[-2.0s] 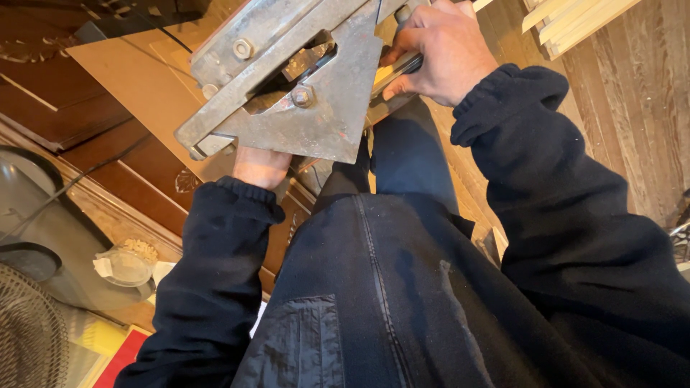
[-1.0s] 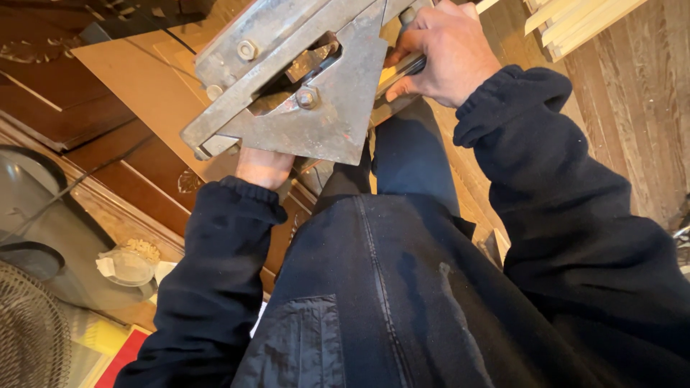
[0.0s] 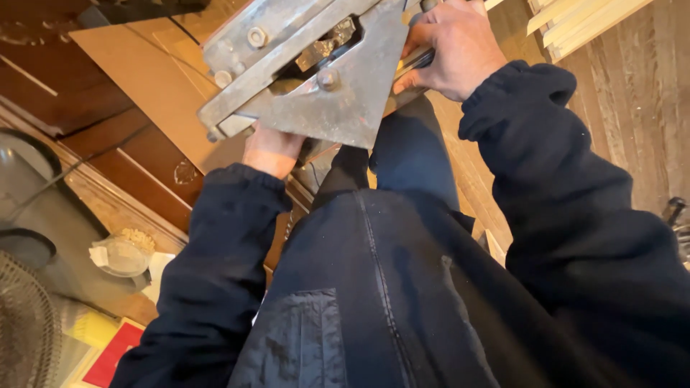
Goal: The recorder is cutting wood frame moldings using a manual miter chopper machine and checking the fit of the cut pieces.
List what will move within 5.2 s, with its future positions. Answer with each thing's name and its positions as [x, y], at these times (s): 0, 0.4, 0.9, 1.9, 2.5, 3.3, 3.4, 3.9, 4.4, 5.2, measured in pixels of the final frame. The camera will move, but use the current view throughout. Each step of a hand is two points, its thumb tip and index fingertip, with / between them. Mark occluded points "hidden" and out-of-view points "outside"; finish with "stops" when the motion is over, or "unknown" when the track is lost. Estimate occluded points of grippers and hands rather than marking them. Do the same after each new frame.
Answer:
short mitered wood molding: hidden [209, 197] [210, 200] [219, 200] [229, 190] [234, 186] [235, 186] [245, 176] [250, 174] [251, 174]
long wood molding strip: [493, 3] outside outside outside outside outside outside stops
left hand: [306, 125]/[297, 110] [317, 128]/[315, 118] [316, 130]/[313, 123] [321, 129]/[321, 116] [310, 127]/[314, 120] [327, 125]/[326, 117] [329, 125]/[326, 116] [331, 126]/[332, 119] [331, 126]/[326, 117] [330, 124]/[323, 116]
right hand: [402, 92]/[411, 58] [401, 93]/[402, 54] [402, 91]/[405, 57] [398, 80]/[400, 64] [422, 73]/[420, 64] [462, 48]/[472, 33] [465, 57]/[478, 44] [398, 136]/[395, 147] [400, 134]/[396, 139] [442, 158]/[434, 155]

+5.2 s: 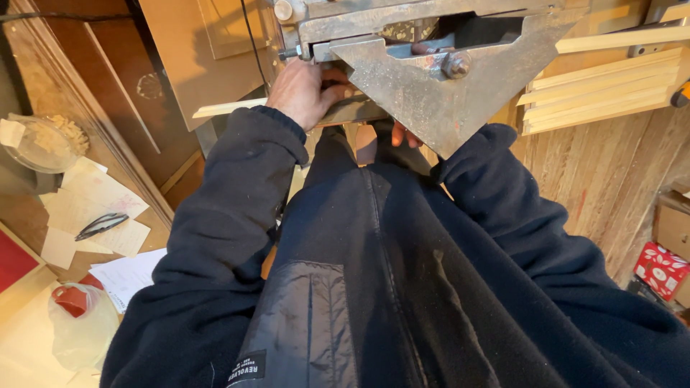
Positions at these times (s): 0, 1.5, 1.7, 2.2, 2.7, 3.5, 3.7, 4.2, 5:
short mitered wood molding: [237, 107] [231, 110] [234, 108] [288, 113] [298, 107] [307, 106] [341, 101] [337, 100] [257, 112]
small wood offcut: hidden [340, 128] [348, 120] [351, 131] [363, 126] [361, 131] [359, 127] [342, 132] [341, 134]
left hand: [346, 90]/[339, 79] [342, 94]/[336, 85] [348, 92]/[341, 82] [216, 116]/[213, 115] [222, 118]/[209, 105] [125, 123]/[137, 111] [325, 93]/[325, 88] [337, 99]/[338, 92] [341, 100]/[341, 91]
right hand: [420, 165]/[413, 160] [341, 123]/[349, 80] [358, 128]/[356, 91] [354, 138]/[348, 98] [359, 130]/[360, 101] [367, 142]/[360, 100] [365, 134]/[362, 90] [349, 126]/[353, 84] [347, 129]/[352, 90]

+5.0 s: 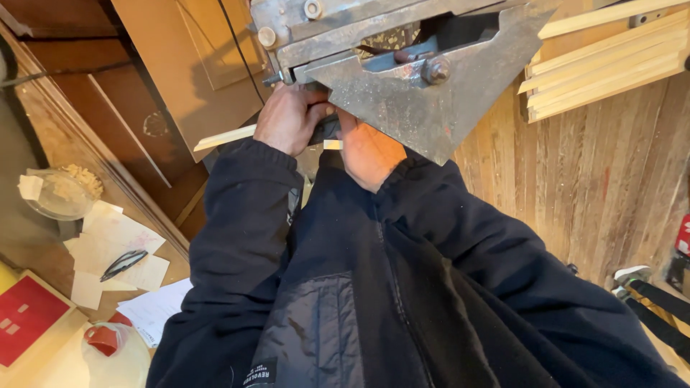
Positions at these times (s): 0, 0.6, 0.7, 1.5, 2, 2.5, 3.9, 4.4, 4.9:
short mitered wood molding: [246, 133] [304, 111] [304, 112] [308, 110] stops
small wood offcut: [333, 144] [332, 138] [331, 138] [333, 130] stops
left hand: [328, 110]/[328, 101] [267, 125]/[278, 111] [274, 123]/[287, 109] [285, 120]/[276, 128] [286, 114]/[278, 128] [287, 116]/[279, 128] [287, 116]/[272, 125] stops
right hand: [339, 139]/[338, 99] [338, 133]/[336, 91] [338, 131]/[338, 90] [344, 103]/[337, 89] [328, 119]/[336, 88] stops

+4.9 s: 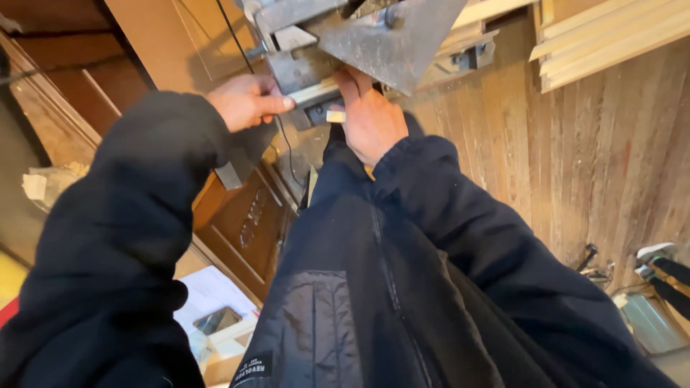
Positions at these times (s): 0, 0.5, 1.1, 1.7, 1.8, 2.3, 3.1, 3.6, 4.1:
short mitered wood molding: [313, 93] [317, 93] [322, 167] [492, 132] [515, 132] [547, 122] [614, 98] [546, 151] [517, 167]
long wood molding strip: [491, 9] [491, 9] [491, 9] [491, 9] [491, 9] [491, 9] [491, 9] [491, 9] outside
small wood offcut: [336, 116] [339, 115] [353, 174] [515, 198] [522, 203] [522, 187] [616, 108] [582, 94] [628, 18]
left hand: [293, 104]/[277, 110] [296, 101]/[276, 114] [286, 184]/[278, 193] [473, 139]/[494, 159] [495, 131]/[522, 153] [522, 124]/[547, 150] [596, 155]/[599, 133] [545, 189]/[535, 171] [499, 200]/[488, 187]
right hand: [336, 109]/[340, 77] [337, 108]/[342, 76] [363, 160]/[357, 147] [518, 208]/[520, 197] [521, 210]/[524, 200] [527, 185]/[521, 178] [607, 100]/[597, 107] [569, 93]/[556, 107] [642, 15]/outside

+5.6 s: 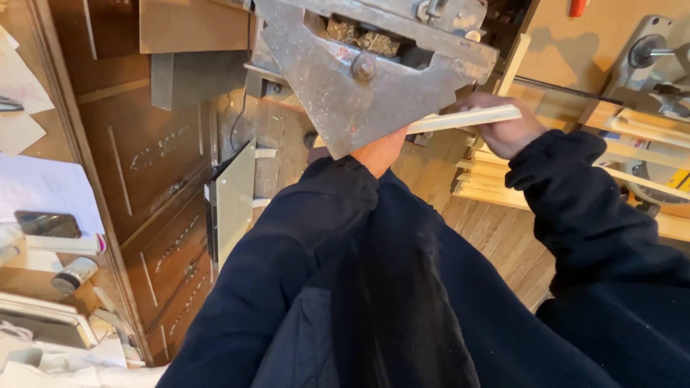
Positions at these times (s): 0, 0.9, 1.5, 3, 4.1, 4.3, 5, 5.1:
short mitered wood molding: [426, 124] [439, 118] [444, 117] [475, 99] [504, 102] [505, 100] stops
long wood molding strip: [636, 180] [611, 158] [602, 151] [619, 151] [651, 155] stops
left hand: [406, 120]/[409, 106] [395, 122]/[393, 95] [397, 118]/[394, 94] [405, 120]/[405, 96] [355, 150]/[354, 130] [356, 158]/[355, 138] stops
right hand: [468, 119]/[458, 111] [442, 104]/[436, 92] [433, 108]/[426, 95] [451, 116]/[443, 101] [472, 120]/[461, 114] [471, 116]/[461, 109] stops

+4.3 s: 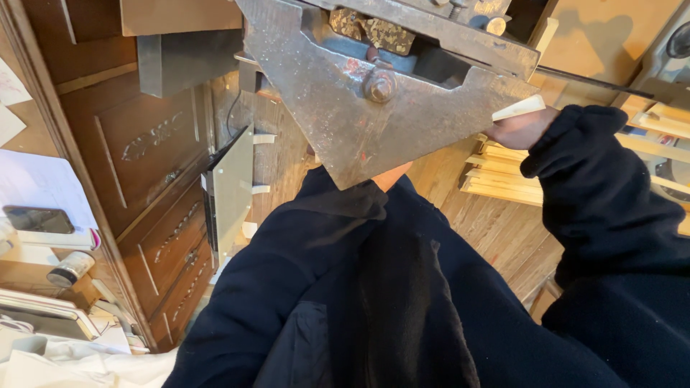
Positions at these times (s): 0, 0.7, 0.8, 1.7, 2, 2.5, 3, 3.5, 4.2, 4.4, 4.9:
short mitered wood molding: [517, 109] [522, 108] [522, 108] [525, 99] [526, 95] [514, 96] [335, 162] [334, 158] [422, 121] stops
long wood molding strip: [668, 184] [670, 186] [671, 186] [671, 191] [672, 186] [677, 188] outside outside outside outside outside
left hand: [356, 160]/[356, 139] [356, 164]/[355, 144] [356, 164]/[355, 144] [357, 160]/[356, 141] [359, 160]/[357, 142] [409, 121]/[404, 97] [417, 111]/[407, 91] [412, 119]/[413, 106] [410, 122]/[410, 109] [410, 126]/[413, 113] [412, 126]/[414, 116]
right hand: [479, 123]/[469, 115] [476, 118]/[469, 109] [475, 120]/[469, 110] [463, 123]/[455, 109] [462, 117]/[454, 99] [458, 119]/[452, 112] [446, 115]/[440, 119] [448, 110]/[443, 114] [455, 108]/[445, 107] [454, 108]/[442, 109] [453, 112]/[443, 119]

